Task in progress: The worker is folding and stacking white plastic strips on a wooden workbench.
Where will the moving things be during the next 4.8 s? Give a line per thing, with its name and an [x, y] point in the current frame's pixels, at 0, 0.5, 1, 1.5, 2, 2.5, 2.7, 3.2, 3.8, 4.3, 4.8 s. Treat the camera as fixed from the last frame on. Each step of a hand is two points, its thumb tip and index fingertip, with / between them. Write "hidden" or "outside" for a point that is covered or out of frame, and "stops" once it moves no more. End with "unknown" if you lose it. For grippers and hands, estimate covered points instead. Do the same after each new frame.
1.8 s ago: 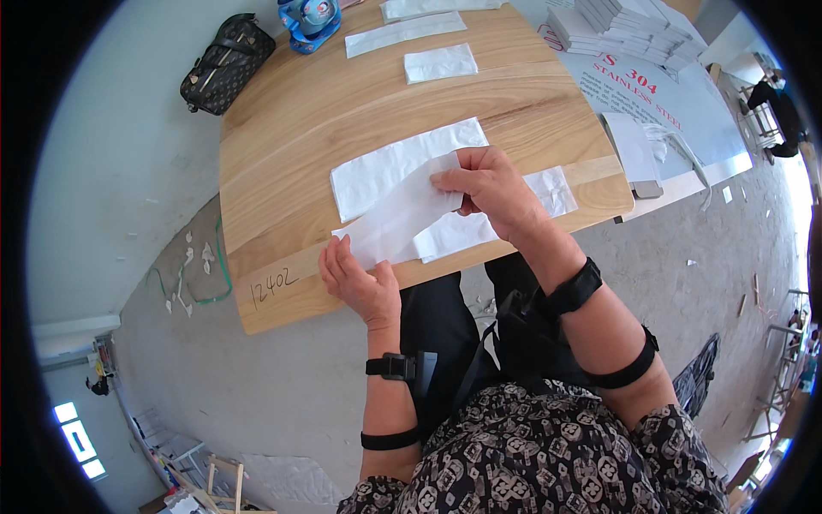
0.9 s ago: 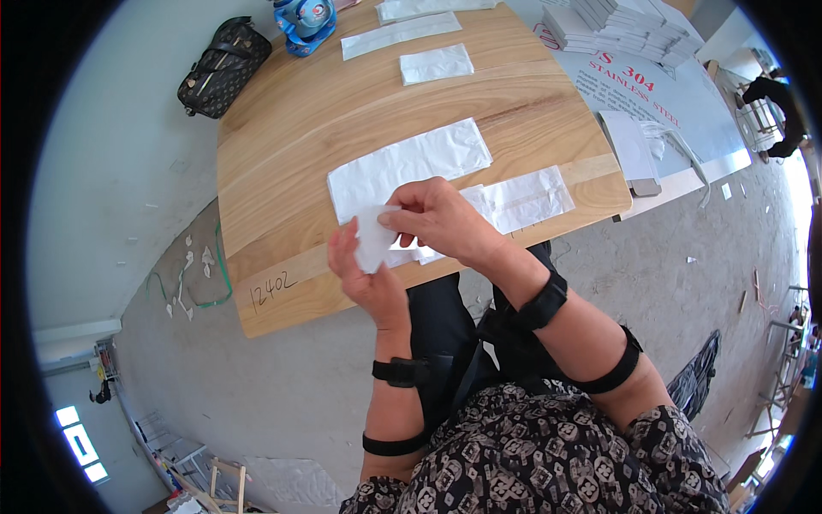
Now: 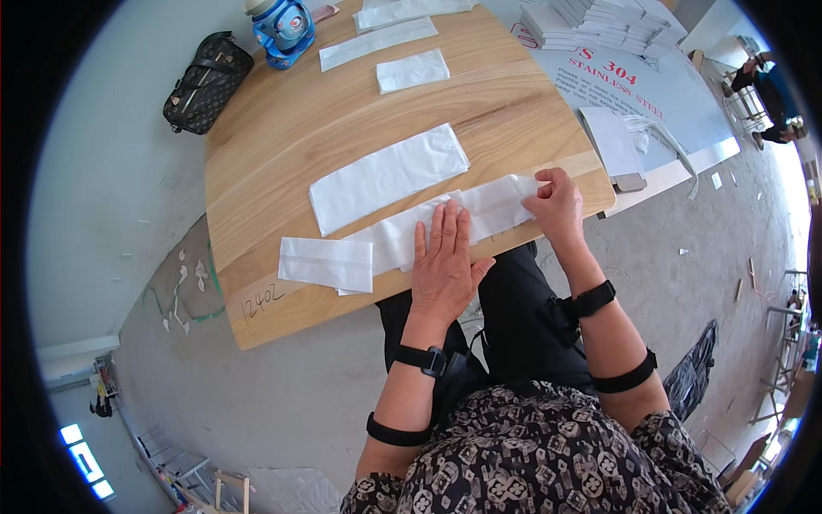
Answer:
white plastic strip: [498, 206] [464, 197] [429, 217] [418, 219] [404, 231] [404, 231] [404, 231] [404, 231] hidden hidden hidden
white plastic strip: [326, 263] [326, 263] [326, 263] [326, 263] [326, 262] [355, 260] [392, 244] [407, 202] [460, 212] [463, 216] [521, 194]
left hand: [486, 256]/[464, 209] [435, 212]/[443, 222] [397, 230]/[396, 242] [397, 235]/[395, 244] [293, 257]/[285, 257] [406, 268]/[407, 262] [403, 285]/[378, 257] [390, 266]/[368, 239] [389, 258]/[387, 238] stops
right hand: [531, 200]/[538, 184] [445, 230]/[445, 211] [460, 263]/[457, 235] [444, 272]/[443, 212] [450, 293]/[423, 235] [396, 244]/[398, 245] [411, 230]/[404, 228] [426, 168]/[420, 165] [503, 170]/[500, 166] [512, 182]/[510, 179] [453, 240]/[446, 202]

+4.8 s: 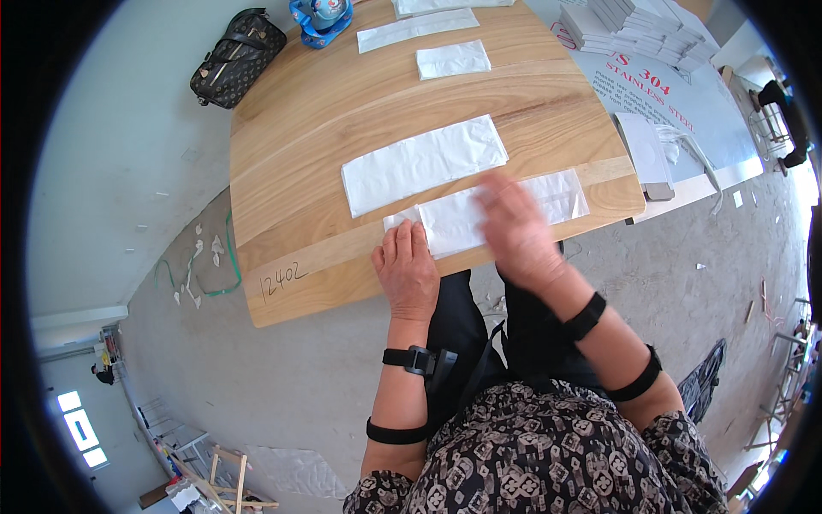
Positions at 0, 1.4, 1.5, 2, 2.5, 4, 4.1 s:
white plastic strip: [405, 217] [468, 217] stops
white plastic strip: hidden hidden hidden [426, 160] [406, 170] [450, 139] [454, 134]
left hand: [419, 249]/[416, 226] [473, 247]/[441, 203] [475, 248]/[441, 204] [436, 197]/[424, 179] [465, 163]/[459, 163] [449, 144]/[440, 137] [444, 147]/[435, 135]
right hand: [484, 233]/[480, 194] [495, 202]/[501, 206] [493, 202]/[501, 206] [508, 205]/[520, 204] [509, 203]/[518, 204] [466, 134]/[480, 137] [466, 130]/[478, 134]

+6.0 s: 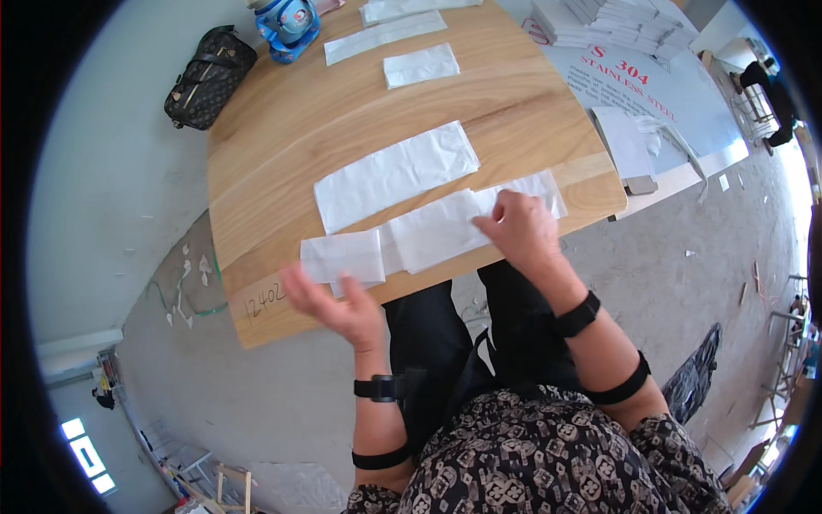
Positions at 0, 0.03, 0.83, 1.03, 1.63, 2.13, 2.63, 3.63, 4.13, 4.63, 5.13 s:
white plastic strip: [524, 190] [524, 190] [465, 204] [447, 218] [430, 228] [427, 232] [427, 232] hidden hidden hidden hidden
white plastic strip: [343, 257] [343, 257] [343, 257] [343, 257] [343, 257] [344, 257] [389, 239] [451, 223] [536, 195] stops
white plastic strip: [411, 239] [411, 239] [411, 239] [411, 239] [411, 239] [411, 239] [411, 239] [411, 239] [371, 251] [431, 231] [447, 226]
left hand: [337, 274]/[297, 263] [367, 268]/[327, 248] [457, 219]/[459, 225] [426, 221]/[426, 236] [416, 239]/[410, 251] [315, 268]/[308, 274] [398, 274]/[366, 252] [395, 263]/[399, 251] [344, 260]/[345, 252] [426, 258]/[404, 231] [445, 257]/[408, 221]
right hand: [481, 223]/[499, 220] [492, 217]/[511, 213] [474, 237]/[479, 211] [461, 268]/[464, 239] [447, 287]/[441, 221] [450, 294]/[433, 232] [428, 224]/[420, 218] [472, 247]/[476, 189] [419, 305]/[406, 235] [468, 205]/[478, 213] [469, 212]/[486, 204]

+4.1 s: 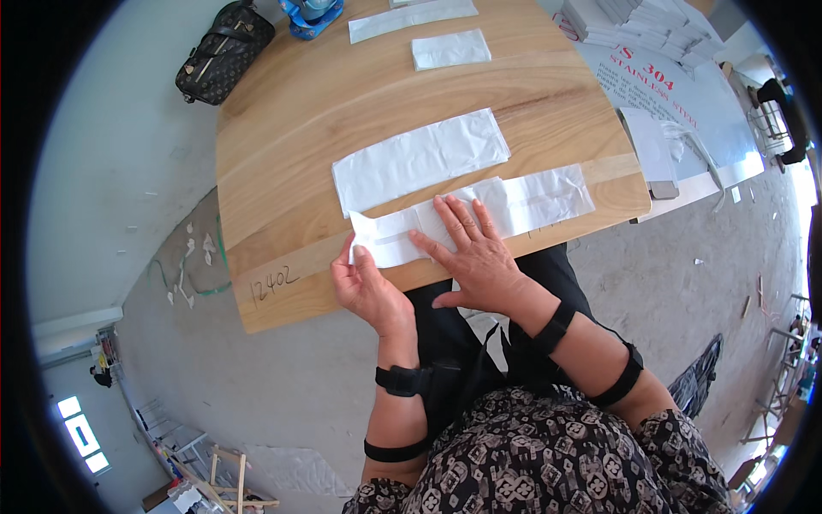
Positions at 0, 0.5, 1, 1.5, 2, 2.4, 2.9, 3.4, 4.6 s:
white plastic strip: [507, 208] [507, 208] [507, 208] [507, 208] [507, 208] [507, 208] [507, 208] [507, 208] [538, 197]
white plastic strip: [392, 238] [456, 220] [470, 216] [470, 221] [470, 221] [470, 221] [470, 221] [470, 221] hidden
white plastic strip: hidden [419, 160] [419, 160] [395, 170] [397, 165] [447, 144] [441, 141] [423, 215] [355, 245]
left hand: [359, 246]/[360, 237] [447, 249]/[426, 219] [464, 248]/[427, 208] [464, 161]/[461, 156] [462, 153]/[457, 156] [443, 138]/[443, 143] [435, 154]/[425, 134] [382, 240]/[387, 231] [464, 246]/[434, 199]
right hand: [434, 297]/[426, 223] [492, 196]/[501, 204] [491, 202]/[509, 196] [494, 205]/[508, 194] [477, 152]/[481, 164] [474, 143]/[481, 153] [472, 126]/[469, 135] [494, 212]/[498, 220] [551, 199]/[574, 188]

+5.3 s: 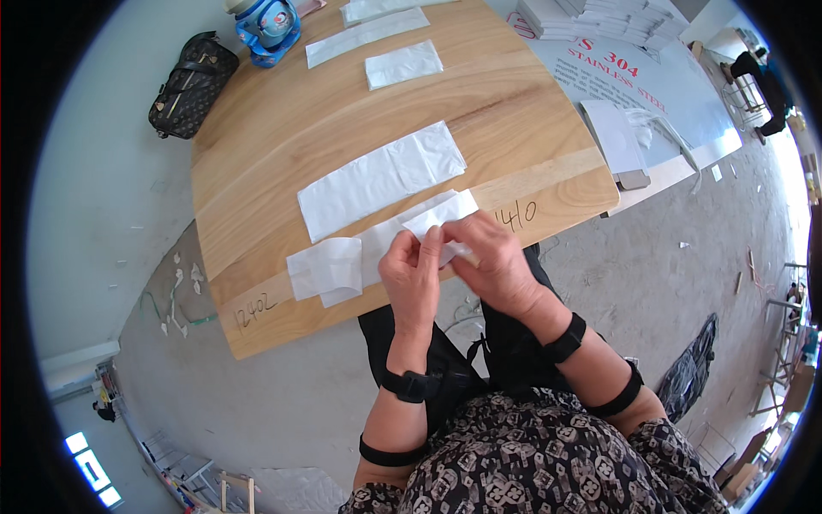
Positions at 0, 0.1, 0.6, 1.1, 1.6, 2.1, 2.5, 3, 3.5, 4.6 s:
white plastic strip: [441, 216] [430, 225] [415, 232] [416, 237] [416, 237] [416, 237] hidden hidden hidden hidden
white plastic strip: [325, 269] [325, 269] [325, 269] [323, 269] [364, 267] [404, 216] [453, 221] [514, 189] stops
white plastic strip: [376, 249] [376, 249] [376, 249] [376, 249] [376, 249] [376, 249] [376, 249] [376, 249] [382, 241] [421, 233]
left hand: [433, 232]/[435, 246] [414, 233]/[413, 251] [392, 245]/[389, 258] [292, 283]/[283, 287] [404, 280]/[380, 266] [349, 273]/[344, 269] [383, 263]/[387, 254] [388, 266]/[390, 255] [389, 257]/[385, 247] [437, 255]/[382, 222]
right hand: [456, 257]/[455, 231] [444, 273]/[444, 244] [433, 290]/[426, 224] [446, 303]/[412, 245] [400, 239]/[397, 241] [465, 178]/[458, 170] [517, 184]/[514, 180] [414, 299]/[402, 229] [400, 249]/[411, 232] [449, 206]/[459, 208]

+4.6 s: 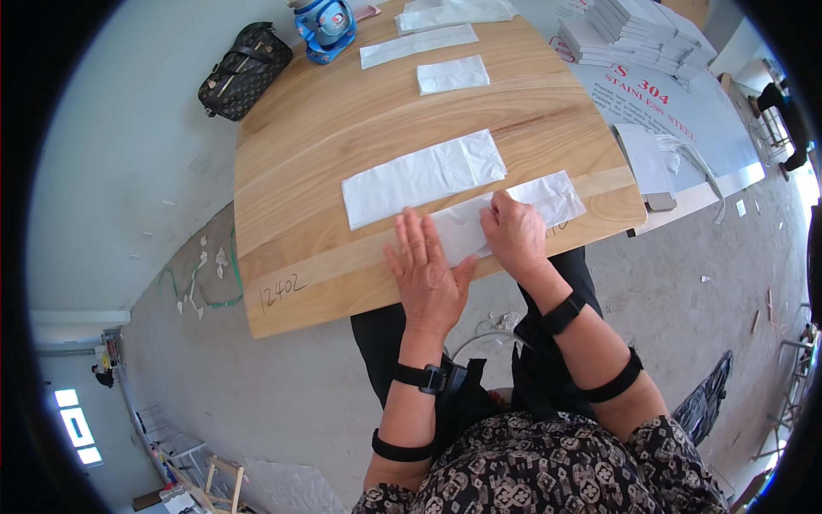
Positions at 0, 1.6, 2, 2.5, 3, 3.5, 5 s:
white plastic strip: [424, 177] [435, 172] [446, 164] [443, 159] [449, 177] [419, 166] [369, 249]
left hand: [471, 255]/[422, 217] [421, 173]/[420, 162] [441, 178]/[445, 159] [454, 178]/[449, 171] [443, 167]/[443, 171] [388, 196]/[392, 179] [351, 260]/[336, 254]
right hand: [487, 210]/[496, 214] [474, 177]/[476, 164] [466, 178]/[466, 160] [484, 157]/[482, 164] [473, 166]/[474, 176] [467, 158]/[462, 163] [506, 239]/[513, 243]

